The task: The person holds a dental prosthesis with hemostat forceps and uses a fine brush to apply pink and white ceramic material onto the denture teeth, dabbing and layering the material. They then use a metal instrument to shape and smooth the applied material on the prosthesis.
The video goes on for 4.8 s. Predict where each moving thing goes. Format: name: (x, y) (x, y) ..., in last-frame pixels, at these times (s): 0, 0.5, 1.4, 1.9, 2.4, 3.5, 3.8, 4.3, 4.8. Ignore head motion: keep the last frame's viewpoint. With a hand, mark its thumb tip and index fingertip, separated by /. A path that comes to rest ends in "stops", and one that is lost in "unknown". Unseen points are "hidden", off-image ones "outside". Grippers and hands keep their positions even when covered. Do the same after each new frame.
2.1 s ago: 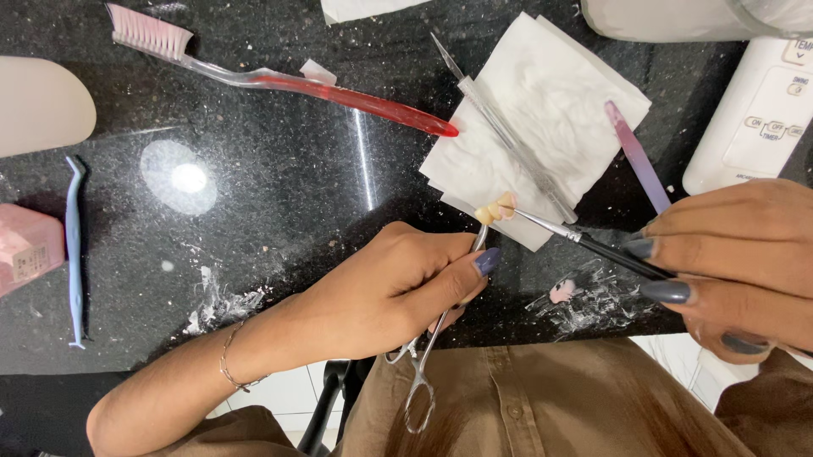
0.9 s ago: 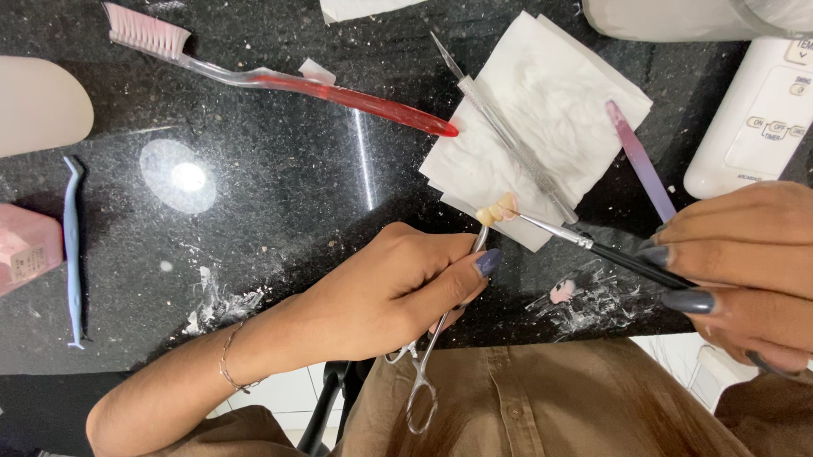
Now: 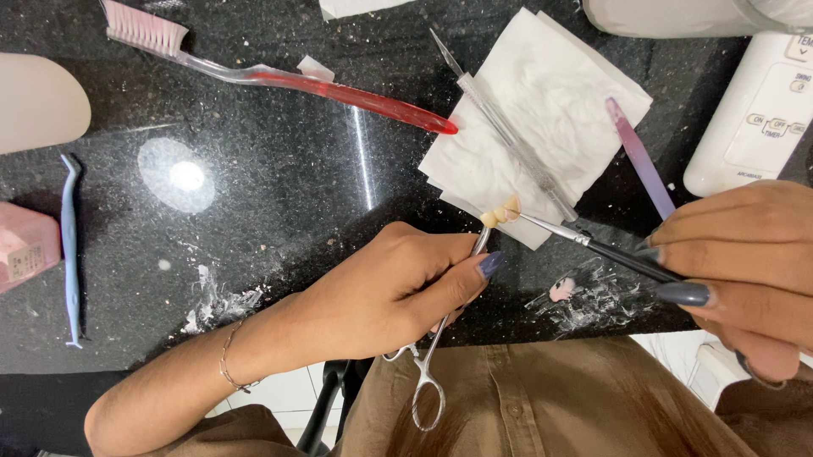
metal hemostat forceps: (440, 329) (438, 344) (457, 319) (448, 309) (427, 293) (386, 388) (370, 334) (418, 283) (456, 309)
small dental prosthesis: (502, 212) (497, 234) (516, 210) (504, 202) (481, 196) (437, 296) (425, 236) (472, 174) (506, 204)
fine black-handled brush: (652, 270) (639, 292) (658, 272) (644, 262) (688, 185) (597, 354) (576, 305) (742, 221) (811, 167)
left hand: (484, 262)/(451, 299) (484, 279)/(453, 315) (501, 256)/(468, 289) (490, 246)/(457, 283) (466, 235)/(438, 273) (425, 335)/(397, 364) (414, 277)/(379, 316) (467, 218)/(424, 267) (503, 251)/(462, 291)
right hand: (693, 327)/(691, 290) (690, 338)/(685, 301) (697, 334)/(682, 289) (680, 308)/(685, 277) (704, 237)/(698, 194) (578, 362)/(571, 327) (548, 320)/(556, 277) (634, 215)/(660, 149) (708, 108)/(721, 91)

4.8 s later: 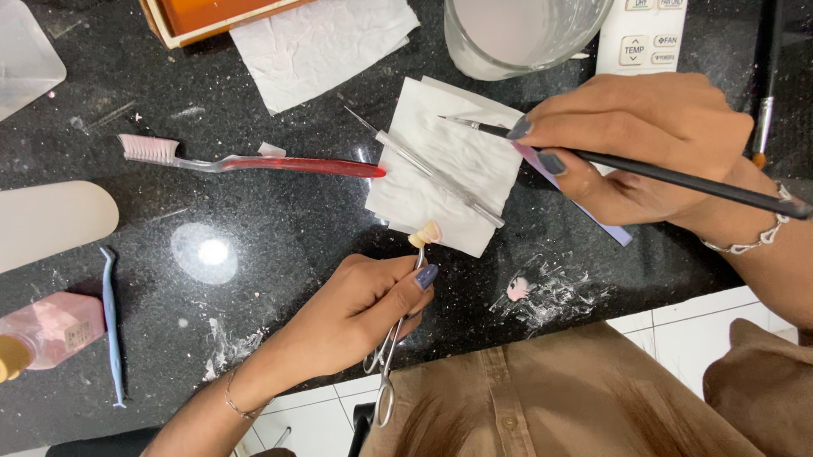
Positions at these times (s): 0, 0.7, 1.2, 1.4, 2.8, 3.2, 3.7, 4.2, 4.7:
metal hemostat forceps: (396, 330) (401, 381) (385, 403) (377, 405) (313, 422) (298, 422) (294, 425) (291, 412) (294, 409)
small dental prosthesis: (424, 234) (427, 286) (412, 308) (404, 309) (354, 322) (340, 321) (335, 323) (334, 309) (336, 306)
fine black-handled brush: (622, 164) (623, 249) (554, 286) (542, 282) (469, 297) (451, 302) (456, 304) (459, 288) (457, 297)
left hand: (426, 273)/(403, 314) (429, 325)/(405, 363) (413, 346)/(389, 383) (405, 346)/(384, 385) (341, 366)/(327, 387) (328, 368)/(315, 386) (323, 368)/(310, 389) (322, 355)/(306, 378) (324, 354)/(310, 374)
right hand: (540, 134)/(538, 121) (562, 315)/(562, 303) (498, 348)/(523, 330) (492, 350)/(528, 332) (478, 318)/(468, 284) (469, 329)/(465, 296) (468, 332)/(468, 300) (478, 313)/(471, 283) (484, 328)/(468, 294)

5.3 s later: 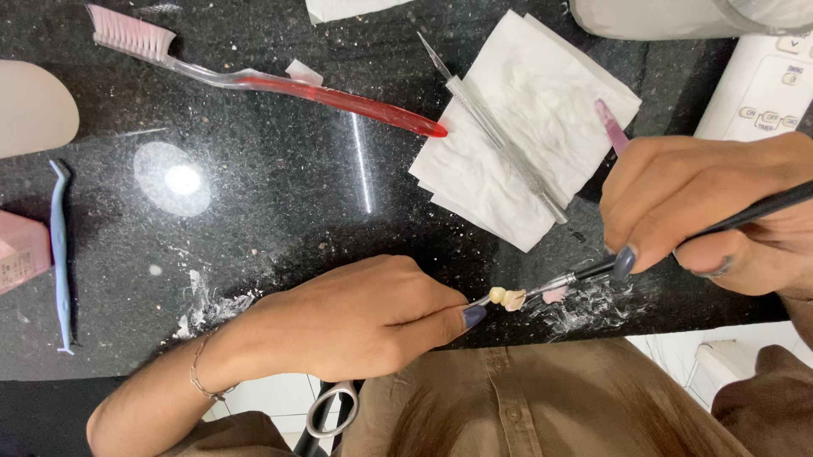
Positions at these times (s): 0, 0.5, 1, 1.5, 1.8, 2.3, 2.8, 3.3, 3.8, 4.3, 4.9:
metal hemostat forceps: (394, 353) (400, 356) (408, 351) (416, 348) (419, 347) (422, 348) (431, 347) (435, 347) (438, 346) stops
small dental prosthesis: (508, 298) (515, 306) (522, 301) (533, 296) (534, 297) (538, 296) (547, 295) (551, 296) (554, 294) (558, 296) (560, 297)
fine black-handled brush: (686, 235) (683, 230) (698, 228) (714, 223) (719, 226) (728, 228) (744, 220) (748, 226) (754, 226) (756, 226) (761, 233)
left hand: (466, 318)/(417, 343) (472, 325)/(423, 348) (480, 320)/(428, 342) (488, 317)/(438, 341) (494, 318)/(442, 340) (497, 317)/(446, 341) (506, 318)/(459, 340) (508, 317)/(462, 343) (514, 316)/(466, 340) stops
right hand: (699, 262)/(639, 264) (666, 261)/(627, 259) (677, 258)/(633, 258) (695, 258)/(646, 256) (697, 262)/(652, 259) (708, 268)/(663, 266) (741, 242)/(686, 254) (743, 254)/(688, 256) (746, 250)/(689, 255) (753, 244)/(695, 250) (765, 248)/(706, 250)

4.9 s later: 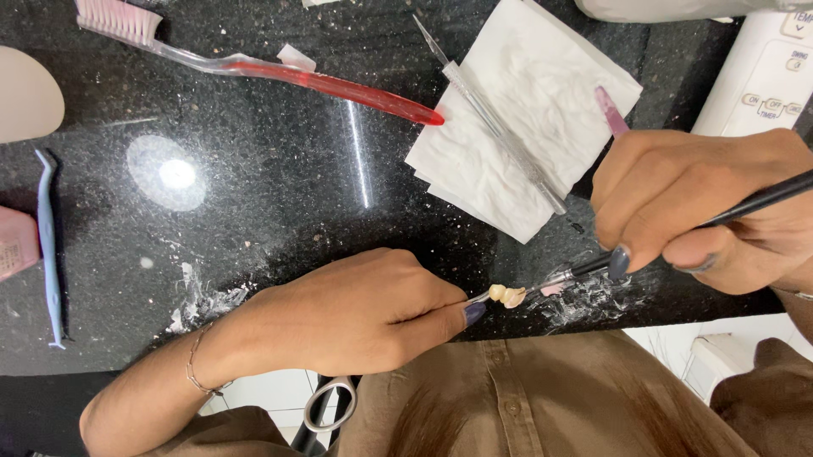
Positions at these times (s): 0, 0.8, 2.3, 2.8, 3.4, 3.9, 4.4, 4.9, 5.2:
metal hemostat forceps: (391, 348) (452, 309) (458, 290) (457, 284) (491, 296) (488, 301) (484, 298) (470, 273) (460, 273)
small dental prosthesis: (507, 296) (476, 185) (476, 162) (484, 159) (498, 171) (512, 169) (527, 168) (519, 143) (512, 149)
fine black-handled brush: (686, 232) (661, 241) (743, 224) (743, 204) (744, 177) (590, 179) outside outside (721, 143)
white paper tissue: hidden hidden hidden hidden (592, 97) (534, 90) outside hidden hidden
left hand: (462, 318)/(419, 340) (479, 236)/(457, 284) (480, 222)/(455, 269) (482, 214)/(462, 257) (507, 230)/(495, 265) (513, 232)/(505, 270) (514, 235)/(495, 273) (500, 213)/(478, 252) (492, 214)/(474, 255)
right hand: (685, 248)/(640, 250) (663, 268)/(640, 234) (638, 185)/(626, 169) unknown

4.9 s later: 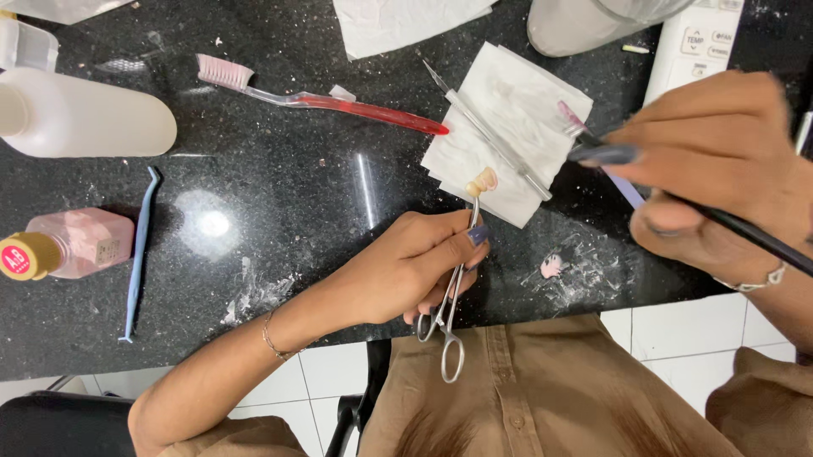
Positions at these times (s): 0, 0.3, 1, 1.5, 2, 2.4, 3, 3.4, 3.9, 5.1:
metal hemostat forceps: (455, 288) (446, 289) (448, 299) (447, 302) (446, 301) (444, 300) (443, 302) (439, 304) stops
small dental prosthesis: (483, 182) (478, 187) (473, 203) (474, 205) (474, 206) (473, 206) (472, 206) (468, 209) stops
fine black-handled brush: (686, 203) (621, 168) (636, 236) (620, 227) (625, 226) (625, 231) (624, 243) (612, 234) (621, 247) (624, 258)
left hand: (474, 237)/(460, 271) (468, 238)/(458, 274) (469, 249)/(454, 272) (466, 254)/(451, 277) (467, 253)/(452, 277) (466, 255)/(451, 277) (467, 256)/(449, 278) (463, 258)/(448, 281) stops
right hand: (619, 191)/(615, 151) (585, 171)/(571, 147) (605, 236)/(600, 225) (594, 246)/(572, 224) (603, 246)/(581, 223) (626, 253)/(595, 228) (596, 258)/(584, 236) (591, 259)/(572, 231) (620, 264)/(593, 239) (602, 271)/(583, 246)

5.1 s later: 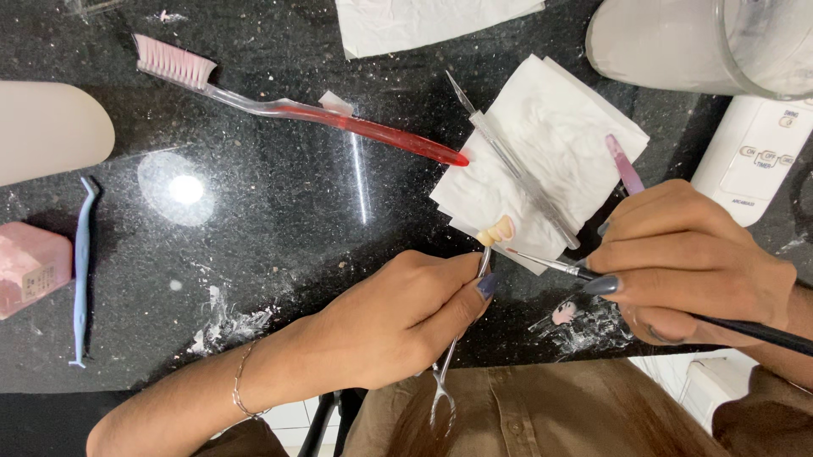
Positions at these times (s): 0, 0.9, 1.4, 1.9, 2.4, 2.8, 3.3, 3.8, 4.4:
metal hemostat forceps: (453, 338) (430, 329) (421, 325) (425, 306) (424, 313) (412, 312) (407, 320) stops
small dental prosthesis: (495, 231) (503, 235) (494, 226) (480, 207) (477, 215) (458, 209) (448, 218) stops
fine black-handled brush: (667, 305) (774, 282) outside (697, 313) (630, 329) (661, 366) (638, 361) (716, 311) (632, 336)
left hand: (484, 293)/(461, 308) (484, 280)/(453, 305) (474, 279)/(442, 305) (467, 260)/(440, 292) (466, 266)/(437, 295) (452, 257)/(423, 295) (448, 264)/(417, 303) (440, 273)/(410, 308) (447, 268)/(413, 309)
right hand: (641, 317)/(618, 279) (747, 233)/(737, 212) (747, 61)/(761, 46) (652, 297)/(660, 278) (603, 318)/(596, 297) (613, 344)/(622, 336) (605, 353)/(600, 335) (672, 312)/(641, 299) (595, 321)/(595, 297)

